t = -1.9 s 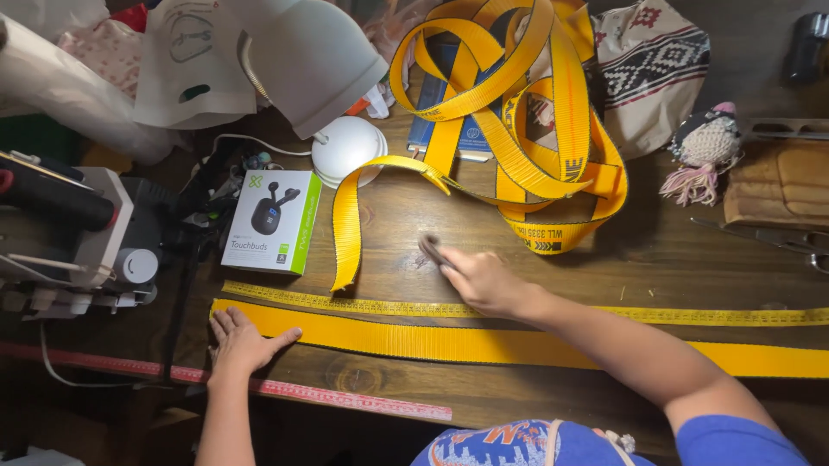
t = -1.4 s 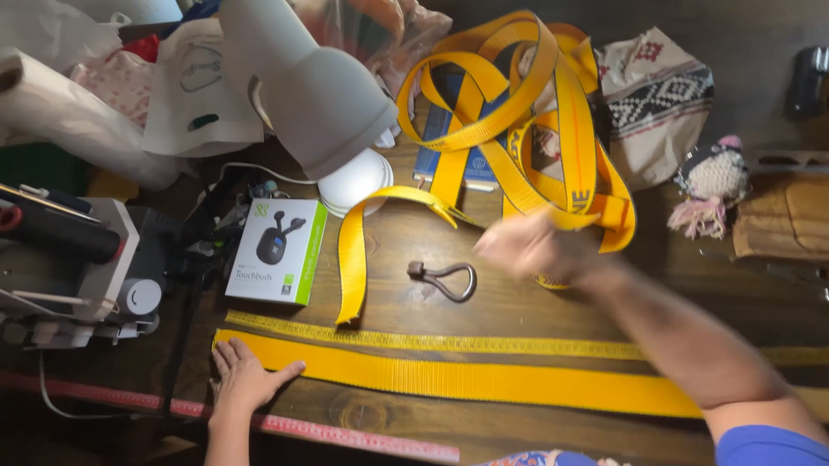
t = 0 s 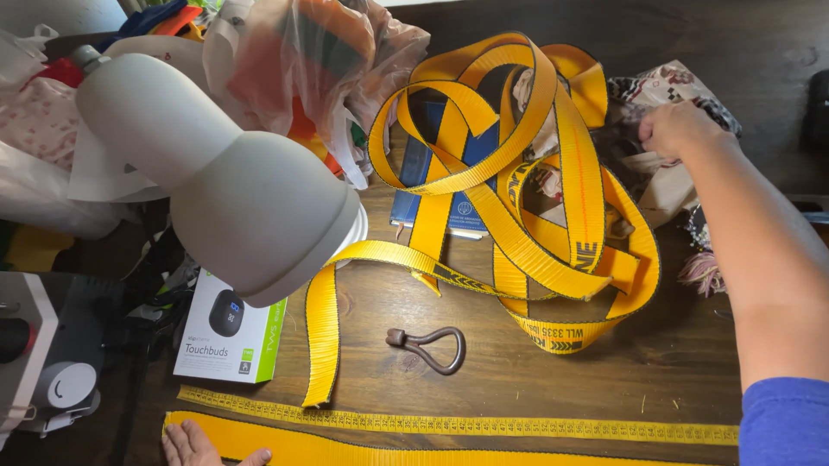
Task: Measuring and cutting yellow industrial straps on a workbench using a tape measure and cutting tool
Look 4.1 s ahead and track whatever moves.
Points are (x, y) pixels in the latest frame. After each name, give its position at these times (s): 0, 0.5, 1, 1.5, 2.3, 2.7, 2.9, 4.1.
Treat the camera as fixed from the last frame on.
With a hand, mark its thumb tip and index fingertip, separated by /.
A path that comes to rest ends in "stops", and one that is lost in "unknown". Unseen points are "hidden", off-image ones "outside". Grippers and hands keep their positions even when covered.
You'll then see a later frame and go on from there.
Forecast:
metal ring: (630, 131) (637, 131) (626, 337) hidden hidden hidden hidden hidden
long cut length of yellow strap: (479, 460) (479, 460) (479, 460) (479, 460) (479, 460) (366, 458) (367, 456) (399, 443)
left hand: (268, 448)/(180, 421) (270, 441)/(181, 418) (272, 443)/(185, 418) (266, 444)/(173, 421) (231, 442)/(167, 431) (226, 447)/(146, 437) (207, 448)/(158, 445) (218, 441)/(223, 433)
right hand: (648, 143)/(640, 143) (657, 129)/(651, 128) (638, 314)/(631, 315) (441, 441)/(439, 434) (333, 406)/(323, 397) (238, 463)/(214, 444) (235, 462)/(217, 442) (267, 416)/(257, 408)

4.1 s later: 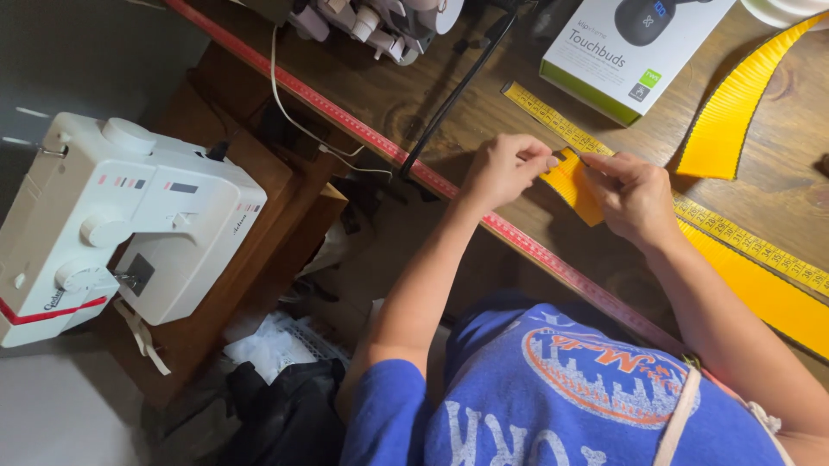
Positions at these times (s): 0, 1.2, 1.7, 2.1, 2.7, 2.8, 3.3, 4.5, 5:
metal snap hook: (824, 164) (824, 164) (824, 164) (824, 164) (824, 164) (824, 164) outside (690, 223) (698, 190)
long cut length of yellow strap: (732, 274) (727, 274) (728, 277) (746, 278) (803, 314) (810, 321) (784, 304) outside (725, 289)
left hand: (550, 165)/(551, 161) (551, 172)/(559, 152) (546, 85)/(552, 41) (557, 87)/(580, 42) (625, 177)/(605, 144) (636, 182)/(613, 139) (639, 199)/(633, 155) (629, 176)/(622, 164) (647, 175)/(642, 169)
right hand: (586, 172)/(581, 157) (589, 162)/(583, 157) (591, 165)/(581, 163) (594, 159)/(589, 160) (617, 161)/(622, 147) (624, 169)/(628, 154) (804, 196)/outside (707, 232)/(744, 213) (735, 178)/(753, 159)

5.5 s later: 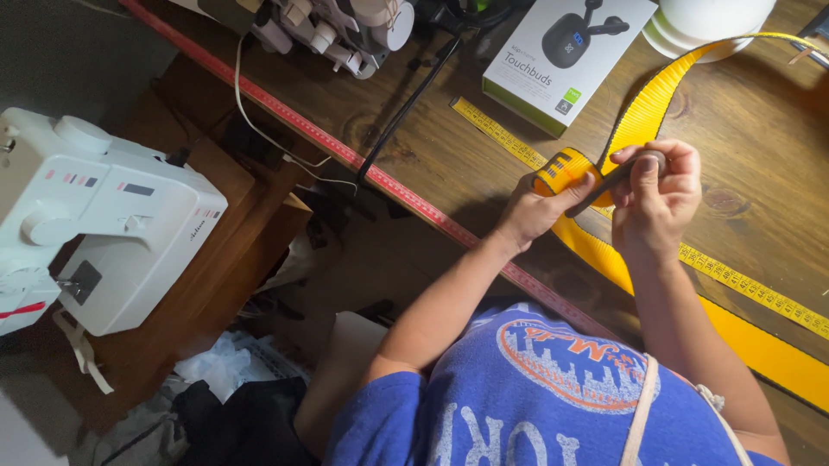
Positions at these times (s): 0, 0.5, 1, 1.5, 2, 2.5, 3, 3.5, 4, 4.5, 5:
metal snap hook: (614, 179) (579, 181) (559, 186) (531, 184) (523, 180) (517, 174) (501, 186) (481, 177) (471, 178) hidden hidden
long cut length of yellow strap: (725, 326) (634, 278) (622, 276) (706, 322) (691, 307) (686, 296) (689, 302) (686, 297) (686, 306) (683, 306) (679, 302)
left hand: (589, 179)/(594, 186) (563, 178)/(566, 198) (568, 230)/(561, 160) (537, 176)/(555, 183) (532, 182)/(538, 183) (535, 182)/(527, 173) (497, 169)/(487, 169) (543, 227)/(553, 205) (536, 234)/(545, 209) (527, 215)/(528, 180) (529, 228)/(536, 197)
right hand: (647, 155)/(654, 155) (594, 150)/(611, 146) (561, 179)/(573, 164) (558, 208)/(569, 210) (574, 230)/(576, 257) (546, 213)/(552, 238) (560, 209)/(556, 216) (551, 221)/(560, 211) (565, 230)/(579, 225) (568, 228)/(578, 224) (547, 236)/(566, 209)

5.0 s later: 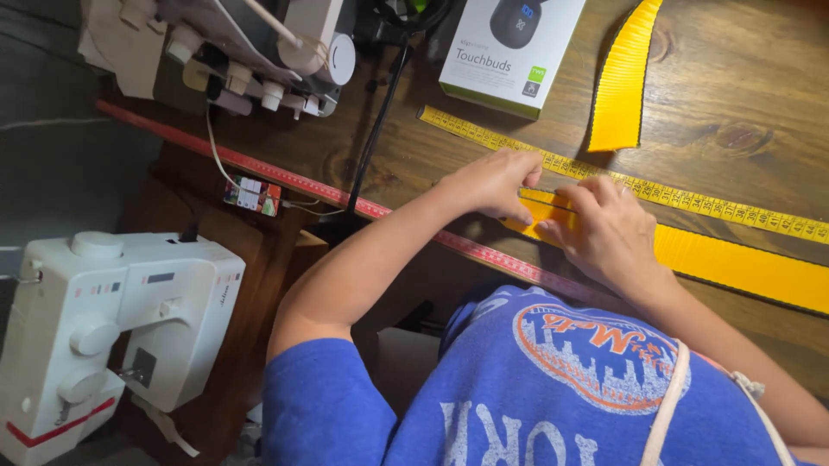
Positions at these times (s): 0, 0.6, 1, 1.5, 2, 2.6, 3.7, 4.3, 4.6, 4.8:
metal snap hook: hidden hidden hidden (431, 189) (464, 186) stops
long cut length of yellow strap: (712, 260) (697, 249) (702, 256) (708, 264) (715, 259) (736, 274) (660, 246) stops
left hand: (528, 221)/(527, 186) (531, 198)/(507, 196) (529, 200)/(525, 192) (528, 198)/(516, 194) (578, 203)/(592, 164) (552, 148)/(567, 157) (557, 158)/(561, 136) (560, 157)/(569, 133) (587, 168)/(602, 144) (574, 170)/(584, 145)
right hand: (549, 224)/(562, 192) (547, 214)/(552, 203) (546, 208)/(551, 198) (549, 214)/(557, 198) (561, 218)/(567, 209) (561, 222)/(559, 204) (420, 236)/(395, 184) (421, 228)/(388, 153) (439, 175)/(427, 120) (572, 177)/(575, 163)

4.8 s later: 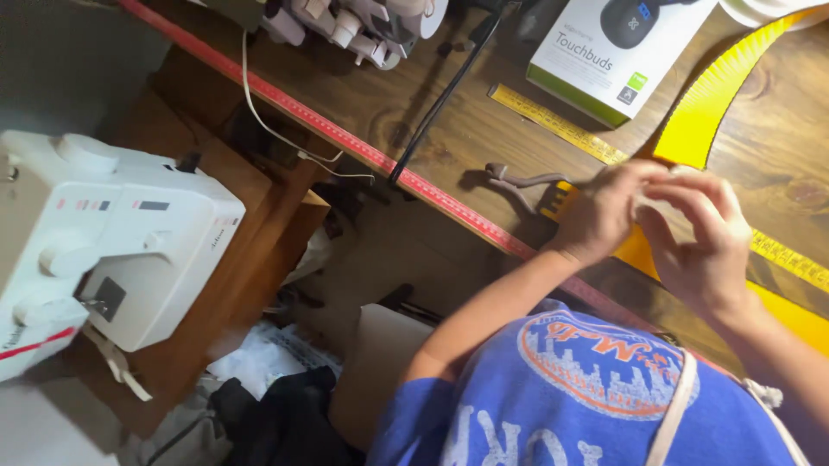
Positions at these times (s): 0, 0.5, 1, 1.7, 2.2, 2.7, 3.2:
yellow tape measure: (777, 254) (732, 227) (647, 206) (650, 209) (676, 242) stops
left hand: (640, 190)/(657, 168) (587, 254)/(578, 205) (534, 212)/(566, 205) (489, 178)/(513, 173) (478, 165)/(506, 159) (504, 169)/(505, 164) (484, 178)/(492, 161)
right hand: (648, 198)/(657, 185) (634, 200)/(639, 183) (701, 226)/(686, 220) (520, 221)/(545, 157) (507, 204)/(521, 142) (533, 213)/(545, 167) outside

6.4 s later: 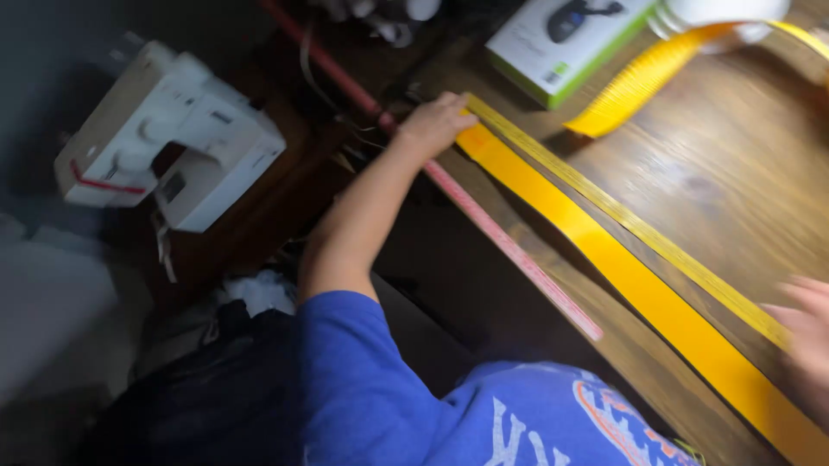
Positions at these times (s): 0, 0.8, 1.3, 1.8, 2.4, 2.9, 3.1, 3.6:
black power cable: hidden (412, 55) (387, 57) (372, 20) (379, 10) stops
white overlock sewing machine: (376, 16) (376, 16) (376, 16) (376, 16) (376, 16) outside outside (385, 1)
left hand: (463, 117)/(473, 121) (398, 106)/(387, 86) (359, 99)/(343, 73) (354, 40)/(328, 19) (419, 45)/(345, 12) (417, 18)/outside (414, 16)/outside (446, 127)/(452, 105)
right hand: (771, 336)/(790, 287) (455, 165)/(449, 127) (454, 163)/(447, 130) (456, 163)/(450, 130) (453, 159)/(448, 125) (443, 164)/(448, 124) (454, 161)/(450, 127) (449, 154)/(440, 123)

